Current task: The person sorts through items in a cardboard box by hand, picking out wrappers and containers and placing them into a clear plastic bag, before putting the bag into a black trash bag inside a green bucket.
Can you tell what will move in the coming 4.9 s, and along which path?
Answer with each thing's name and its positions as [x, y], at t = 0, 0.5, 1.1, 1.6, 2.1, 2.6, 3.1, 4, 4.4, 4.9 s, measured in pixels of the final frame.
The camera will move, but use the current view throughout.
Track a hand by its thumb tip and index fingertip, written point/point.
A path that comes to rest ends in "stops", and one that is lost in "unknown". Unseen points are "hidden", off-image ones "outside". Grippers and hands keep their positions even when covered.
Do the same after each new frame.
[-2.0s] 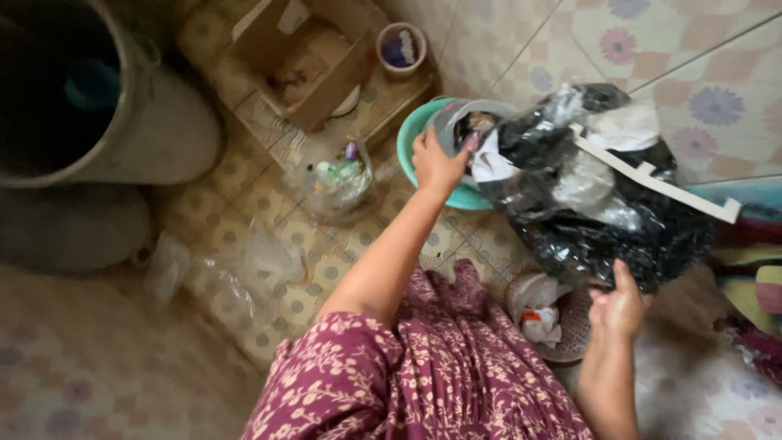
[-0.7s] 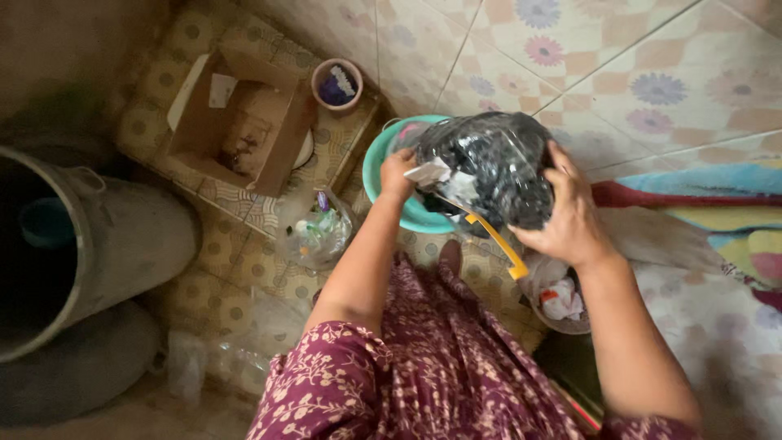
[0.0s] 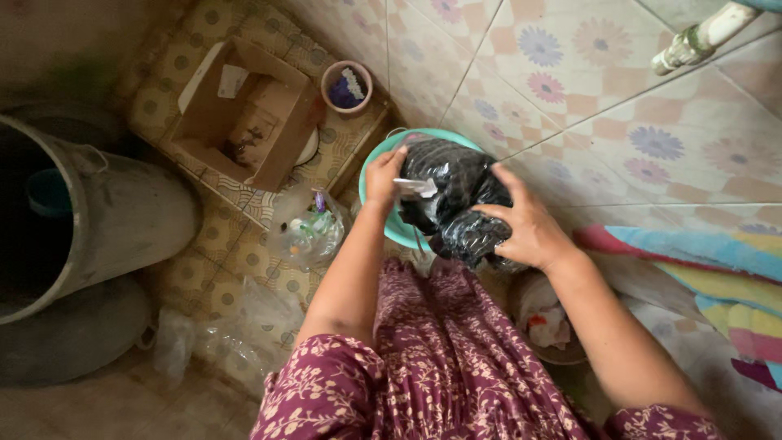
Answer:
crumpled black plastic bag with scraps: [455, 198] [446, 198] [443, 218] [448, 215] [463, 204] [460, 183] [430, 167] [430, 155] [435, 146] [437, 158]
clear plastic bag of wrappers: [409, 149] [413, 160] [422, 171] [419, 166] [416, 173] [410, 173] [405, 175] [400, 180] [416, 181] [405, 182]
left hand: [404, 151]/[408, 154] [416, 168]/[413, 166] [404, 178]/[400, 178] [430, 177]/[428, 174] [413, 198]/[406, 191] [412, 205]/[408, 211] [391, 171]/[395, 180] [392, 196]/[385, 192] [406, 193]/[404, 194] [400, 203]/[396, 207]
right hand: [493, 242]/[477, 209] [470, 225]/[456, 205] [467, 240]/[433, 202] [453, 220]/[433, 185] [476, 187]/[456, 152] [476, 146]/[472, 119] [437, 248]/[423, 179] [427, 183]/[427, 135] [430, 144]/[448, 101] [424, 184]/[421, 169]

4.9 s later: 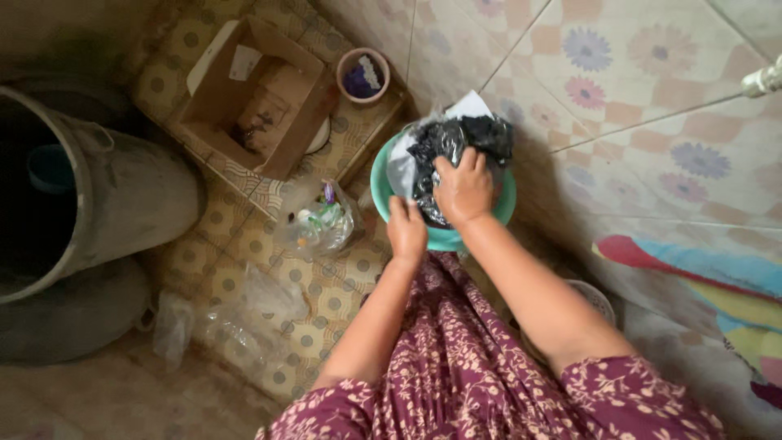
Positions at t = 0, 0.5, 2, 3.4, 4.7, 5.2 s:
crumpled black plastic bag with scraps: [455, 156] [440, 168] [430, 202] [412, 220] [402, 226] [412, 213]
clear plastic bag of wrappers: [418, 177] [406, 180] [422, 165] [436, 178] [431, 163] [429, 163]
left hand: [411, 200]/[407, 203] [403, 201]/[388, 189] [397, 162]/[391, 161] [411, 154]/[412, 146] [419, 165]/[421, 159] [431, 191]/[423, 158]
right hand: [439, 182]/[437, 167] [421, 180]/[439, 129] [446, 165]/[454, 139] [426, 216]/[412, 203] [399, 193]/[396, 193] [421, 180]/[423, 159]

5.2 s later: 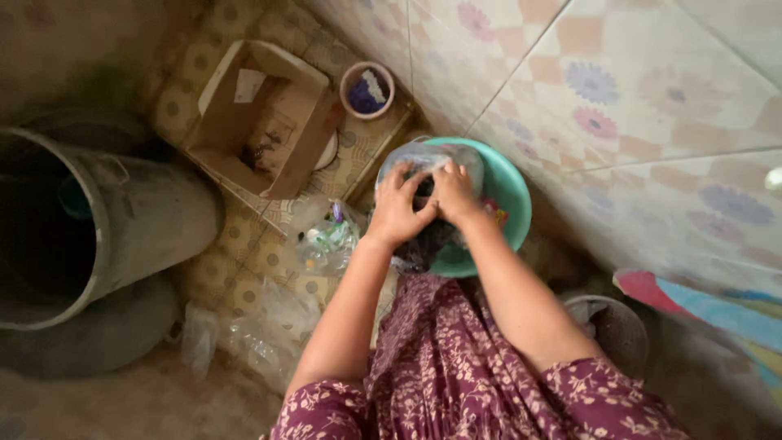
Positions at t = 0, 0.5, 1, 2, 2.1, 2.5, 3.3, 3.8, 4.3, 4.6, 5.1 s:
crumpled black plastic bag with scraps: [418, 226] [407, 210] [411, 197] [411, 188] [408, 186] [401, 183] [406, 178] [408, 183] [408, 182] [410, 183] [402, 197]
clear plastic bag of wrappers: [433, 175] [427, 181] [447, 187] [450, 191] stops
left hand: [434, 206]/[424, 172] [448, 240]/[448, 186] [433, 221]/[445, 178] [436, 207]/[450, 168] [431, 202]/[441, 163] [426, 200]/[436, 158] [429, 196]/[440, 156] [433, 194]/[442, 159] [426, 193]/[437, 162] [430, 198]/[439, 162] [442, 194]/[441, 173]
right hand: [426, 191]/[428, 168] [450, 154]/[450, 148] [461, 157]/[459, 155] [482, 180]/[479, 181] [499, 198]/[499, 202] [459, 197]/[458, 193] [460, 196]/[458, 196] [464, 192]/[467, 195] [472, 157]/[474, 158] [464, 165]/[464, 167] [454, 191]/[457, 184]

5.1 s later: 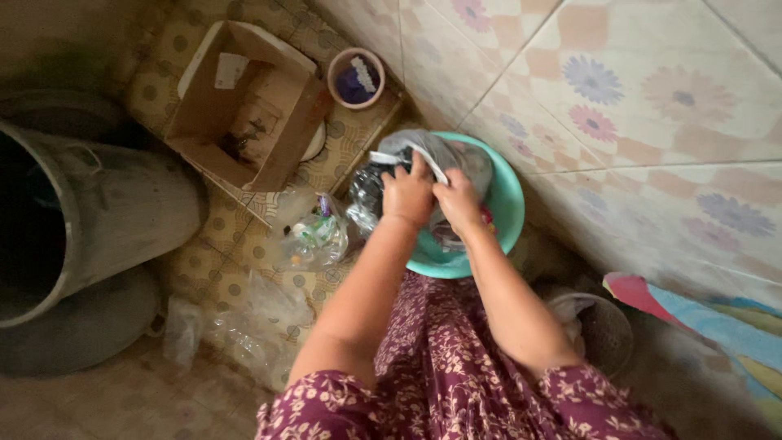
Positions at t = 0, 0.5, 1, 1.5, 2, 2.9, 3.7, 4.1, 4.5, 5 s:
crumpled black plastic bag with scraps: [385, 192] [424, 192] [465, 172] [444, 180] [438, 168] [460, 178] [466, 203] [466, 187] [438, 186] [426, 145]
clear plastic bag of wrappers: [440, 181] [444, 185] [458, 177] [454, 175] [452, 173] [449, 181] [455, 186] [458, 180] [438, 186] [427, 160]
left hand: [426, 189]/[425, 167] [394, 174]/[399, 147] [426, 194]/[409, 184] [409, 196]/[405, 193] [408, 194]/[411, 197] [425, 215]/[415, 213] [426, 194]/[426, 195] [433, 199]/[434, 202] [384, 167]/[381, 172] [363, 128]/[359, 129]
right hand: [439, 185]/[442, 178] [494, 161]/[497, 158] [506, 177]/[523, 141] [434, 247]/[425, 186] [438, 211]/[433, 160] [438, 210]/[433, 195] [456, 202]/[449, 187] [435, 186]/[441, 182] [490, 186]/[519, 179] [505, 133]/[504, 141]

